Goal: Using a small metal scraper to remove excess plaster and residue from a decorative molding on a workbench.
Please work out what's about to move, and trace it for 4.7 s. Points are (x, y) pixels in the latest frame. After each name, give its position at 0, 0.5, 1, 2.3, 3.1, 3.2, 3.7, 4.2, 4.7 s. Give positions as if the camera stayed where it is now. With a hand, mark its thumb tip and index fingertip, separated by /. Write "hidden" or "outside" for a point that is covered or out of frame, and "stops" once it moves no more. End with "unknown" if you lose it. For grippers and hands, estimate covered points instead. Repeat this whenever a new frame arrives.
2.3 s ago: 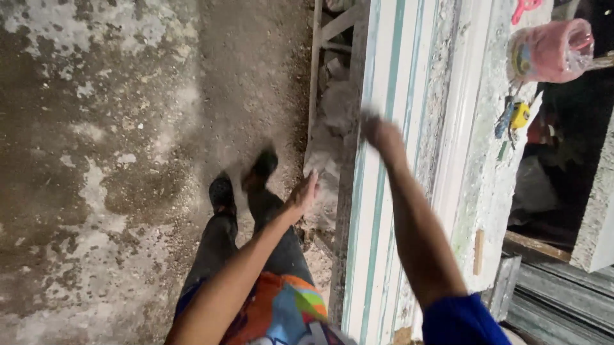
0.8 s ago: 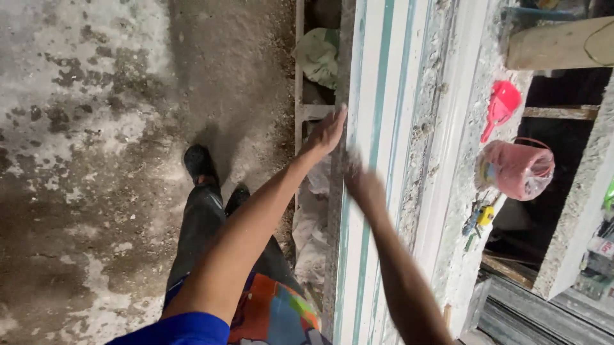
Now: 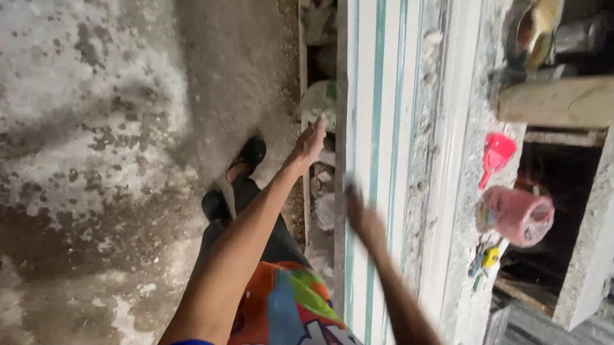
small metal scraper: (350, 185) (350, 131) (353, 17) outside outside outside outside outside outside
left hand: (327, 112)/(323, 124) (334, 36)/(329, 55) outside/(333, 21) outside outside outside outside outside outside
right hand: (345, 201)/(349, 192) (346, 145)/(352, 133) (344, 37)/(350, 19) outside outside outside outside outside outside

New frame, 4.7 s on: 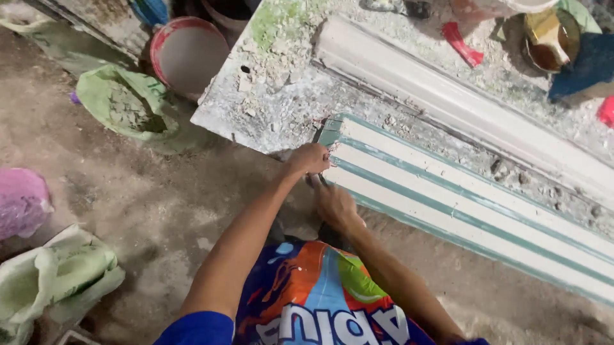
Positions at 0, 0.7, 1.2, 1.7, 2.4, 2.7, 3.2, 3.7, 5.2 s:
small metal scraper: (315, 180) (328, 199) (322, 197) (318, 191) (377, 255) (382, 223) (314, 188) (314, 181) (335, 168)
left hand: (325, 164)/(318, 167) (325, 166)/(320, 168) (322, 165)/(315, 167) (320, 163)/(314, 166) (306, 170)/(304, 168) (295, 182)/(289, 176) (331, 159)/(322, 164) (337, 162)/(330, 161) (304, 181)/(299, 187)
right hand: (321, 195)/(315, 181) (328, 214)/(327, 194) (322, 207)/(319, 192) (323, 207)/(316, 188) (370, 250)/(377, 243) (375, 228)/(380, 228) (310, 205)/(317, 191) (310, 201)/(316, 187) (334, 184)/(335, 175)

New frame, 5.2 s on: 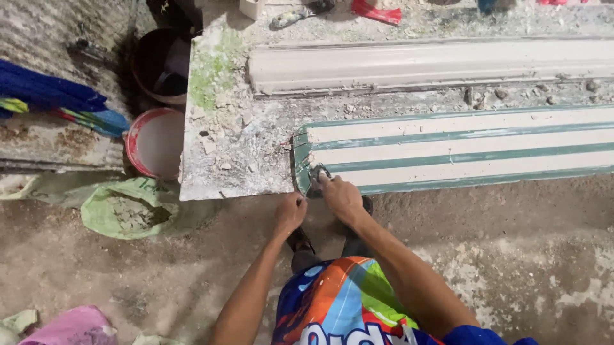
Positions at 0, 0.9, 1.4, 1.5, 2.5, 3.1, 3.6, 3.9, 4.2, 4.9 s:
small metal scraper: (320, 174) (559, 210) outside outside outside outside outside outside outside outside
left hand: (302, 199)/(301, 207) (403, 210)/(396, 201) outside outside outside outside outside outside outside outside
right hand: (326, 190)/(324, 181) (549, 218)/(560, 208) outside/(613, 233) outside outside outside outside outside outside outside

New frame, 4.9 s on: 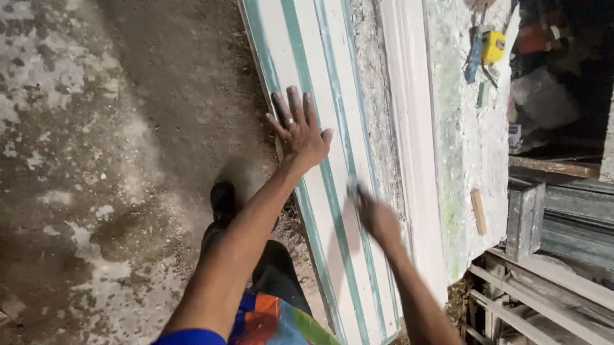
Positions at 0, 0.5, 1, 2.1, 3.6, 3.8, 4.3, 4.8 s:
small metal scraper: (356, 191) (348, 156) (321, 24) outside outside outside outside outside
left hand: (328, 129)/(304, 95) (320, 136)/(304, 95) (309, 80)/(304, 88) outside outside outside outside outside
right hand: (354, 200)/(354, 186) (344, 155)/(344, 138) (315, 22)/(322, 19) outside outside outside outside outside

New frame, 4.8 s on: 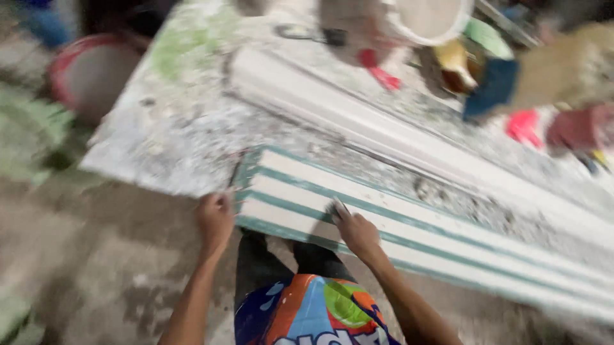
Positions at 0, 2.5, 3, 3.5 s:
small metal scraper: (339, 208) (516, 277) (549, 305) (337, 252)
long green and white striped molding: (422, 241) (502, 264) (525, 293) (527, 292)
right hand: (336, 221)/(337, 206) (557, 280)/(542, 282) (569, 308)/(558, 305) (355, 267)/(347, 264)

